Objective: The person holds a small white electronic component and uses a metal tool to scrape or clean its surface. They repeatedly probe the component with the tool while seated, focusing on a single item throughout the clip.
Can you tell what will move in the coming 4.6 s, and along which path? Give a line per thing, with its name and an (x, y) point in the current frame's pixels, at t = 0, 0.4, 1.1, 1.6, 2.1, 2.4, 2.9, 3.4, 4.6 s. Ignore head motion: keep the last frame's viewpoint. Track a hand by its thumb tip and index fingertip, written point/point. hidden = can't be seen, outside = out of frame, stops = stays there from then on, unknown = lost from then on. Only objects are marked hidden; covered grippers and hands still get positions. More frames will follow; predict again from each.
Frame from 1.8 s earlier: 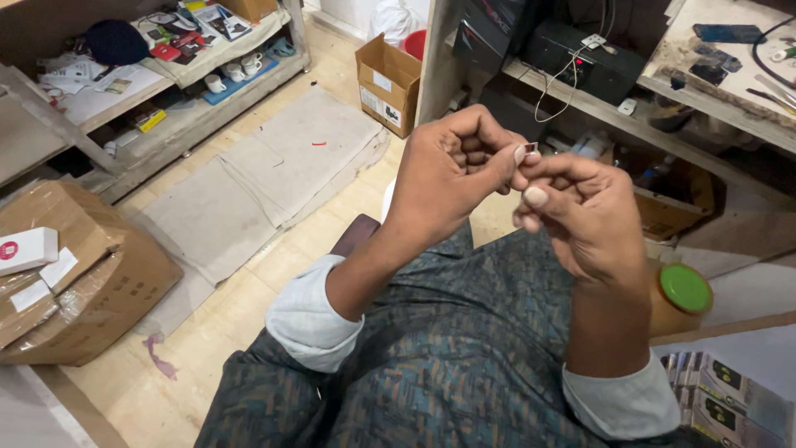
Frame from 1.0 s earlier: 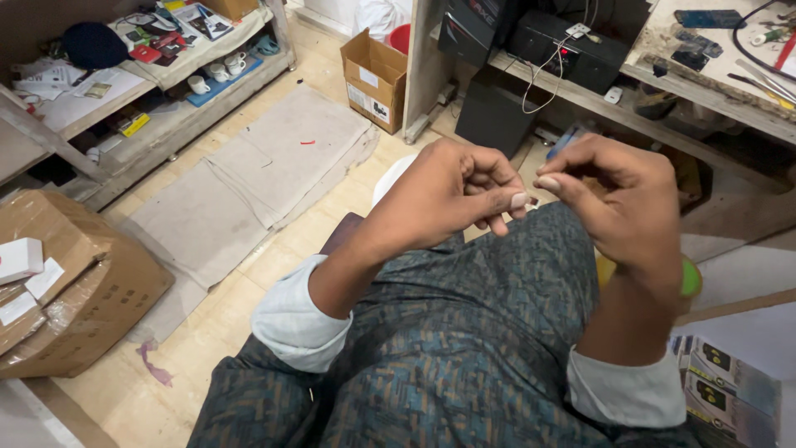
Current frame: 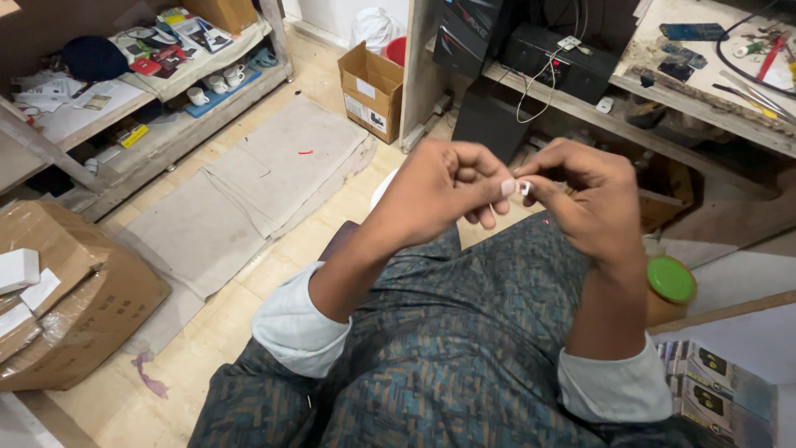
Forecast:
small white electronic component: (525, 188) (514, 178) (517, 171) (519, 161) (525, 145) (534, 144) (528, 141) (514, 134) (508, 133)
left hand: (509, 183)/(510, 190) (504, 175)/(495, 179) (506, 169)/(498, 173) (504, 157)/(506, 162) (513, 171)/(517, 144) (507, 173)/(523, 146) (515, 150)/(521, 138) (499, 134)/(504, 130) (498, 135)/(496, 138)
right hand: (521, 178)/(522, 170) (529, 183)/(536, 173) (530, 173)/(537, 163) (516, 176)/(516, 168) (534, 155)/(527, 152) (541, 157)/(536, 153) (533, 152)/(530, 147) (526, 153)/(522, 148) (504, 151)/(518, 147)

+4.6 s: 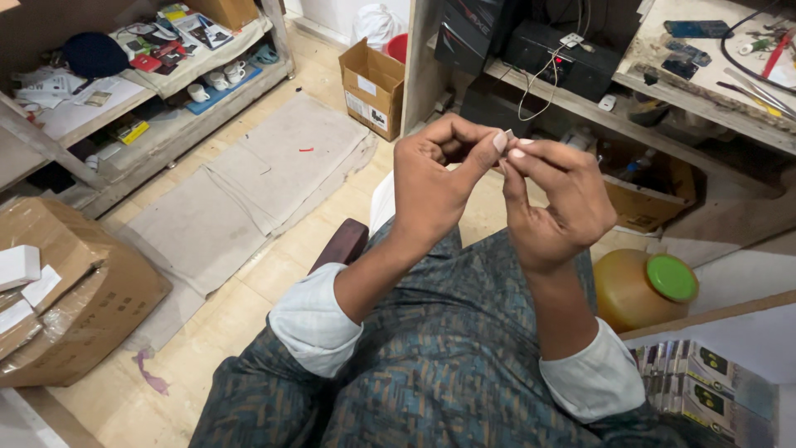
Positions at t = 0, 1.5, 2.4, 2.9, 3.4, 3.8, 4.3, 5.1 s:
small white electronic component: (509, 136) (508, 136) (496, 122) (493, 122) (488, 118) (480, 113) (480, 113) (469, 103)
left hand: (498, 138)/(497, 140) (496, 135)/(501, 138) (482, 124)/(485, 128) (480, 123)/(483, 127) (477, 120)/(479, 123) (467, 117)/(472, 119) (466, 117)/(471, 120) (455, 108)/(460, 109)
right hand: (505, 154)/(519, 150) (538, 156)/(555, 157) (525, 154)/(530, 143) (520, 153)/(528, 132) (513, 155)/(518, 149) (517, 160)/(521, 148) (529, 153)/(524, 154) (509, 163)/(506, 148)

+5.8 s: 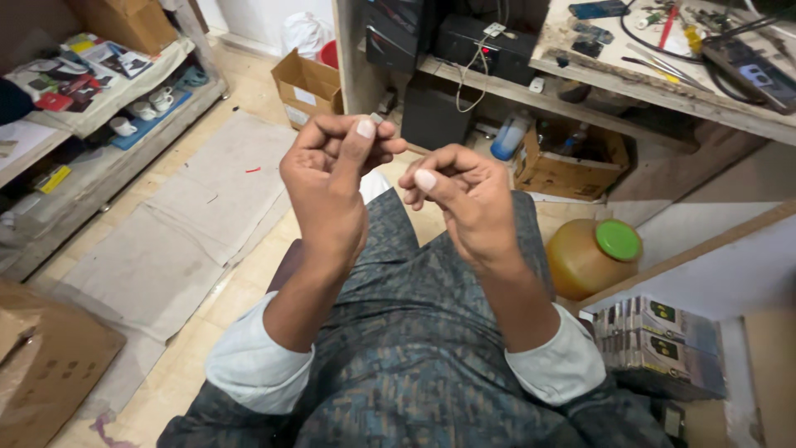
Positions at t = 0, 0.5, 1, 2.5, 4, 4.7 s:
small white electronic component: (376, 118) (385, 128) (358, 124) (378, 114) (382, 104) (373, 104)
left hand: (362, 122)/(369, 124) (372, 132)/(375, 136) (347, 127)/(346, 133) (367, 121)/(375, 126) (368, 115)/(375, 121) (359, 114)/(370, 121)
right hand: (425, 175)/(419, 171) (449, 156)/(442, 161) (404, 192)/(397, 182) (448, 147)/(439, 141) (459, 145)/(464, 152) (428, 152)/(435, 145)

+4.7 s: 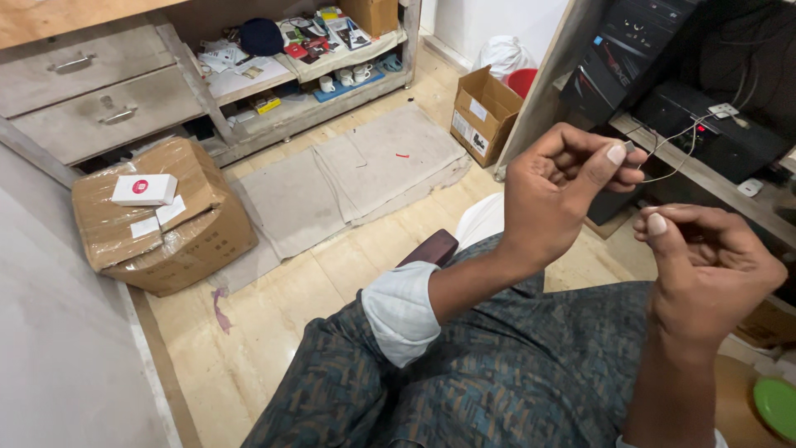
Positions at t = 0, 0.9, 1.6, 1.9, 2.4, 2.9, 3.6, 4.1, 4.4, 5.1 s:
small white electronic component: (628, 147) (626, 147) (630, 168) (623, 181) (613, 179) (641, 176) (659, 234) (660, 207) (654, 226) (650, 218)
left hand: (611, 150)/(612, 161) (611, 149)/(611, 156) (615, 167)/(615, 170) (609, 179)/(605, 181) (601, 175)/(595, 178) (630, 178)/(627, 174) (650, 223)/(649, 234) (640, 200)/(644, 205) (646, 223)/(640, 216) (640, 216)/(635, 212)
right hand: (658, 211)/(669, 207) (639, 218)/(649, 220) (635, 228)/(651, 212) (616, 241)/(627, 229) (633, 240)/(630, 228) (664, 241)/(683, 237) (647, 242)/(657, 236) (631, 235)/(642, 231) (671, 242)/(691, 244) (644, 239)/(660, 240)

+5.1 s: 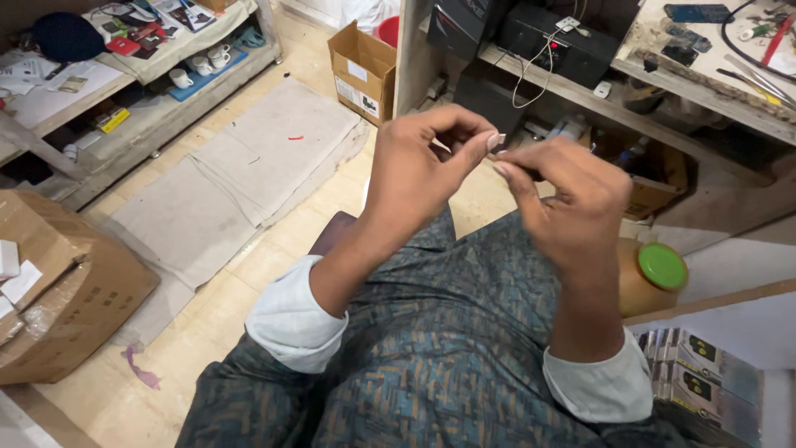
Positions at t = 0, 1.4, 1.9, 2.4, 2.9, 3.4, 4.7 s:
small white electronic component: (500, 138) (508, 126) (504, 126) (518, 159) (530, 167) (532, 172) (528, 162)
left hand: (491, 139)/(487, 136) (496, 128)/(495, 128) (496, 125)/(492, 123) (508, 157)/(506, 151) (516, 163)/(519, 168) (516, 164)/(522, 180) (514, 161)/(518, 160)
right hand: (499, 161)/(511, 157) (521, 142)/(511, 137) (514, 143)/(517, 135) (530, 139)/(521, 140) (550, 136)/(535, 133) (539, 165)/(538, 142) (533, 175)/(519, 173)

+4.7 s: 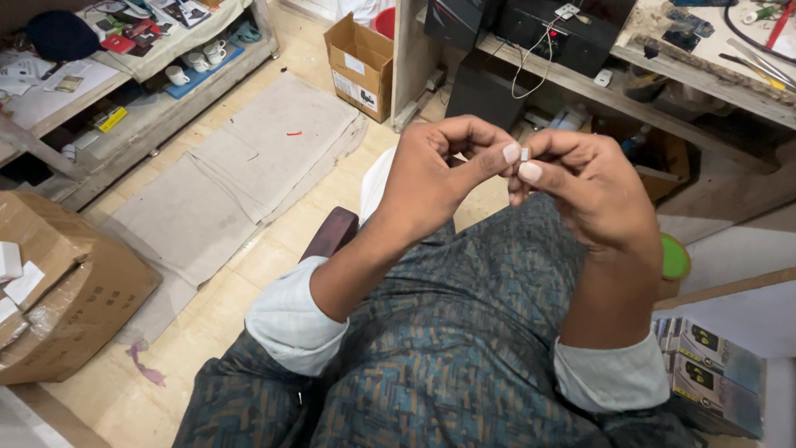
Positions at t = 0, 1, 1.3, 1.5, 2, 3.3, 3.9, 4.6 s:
small white electronic component: (524, 153) (521, 102) (533, 47) (522, 23) (507, 21) (570, 132) (575, 169) (579, 181)
thin metal tool: (760, 61) (760, 61) (760, 61) (777, 49) hidden (583, 187) (582, 207) (578, 219)
left hand: (509, 152)/(513, 151) (512, 96)/(517, 104) (526, 37)/(527, 50) (513, 18)/(515, 29) (497, 18)/(502, 23) (559, 125)/(560, 128) (566, 162)/(564, 164) (566, 175)/(567, 170)

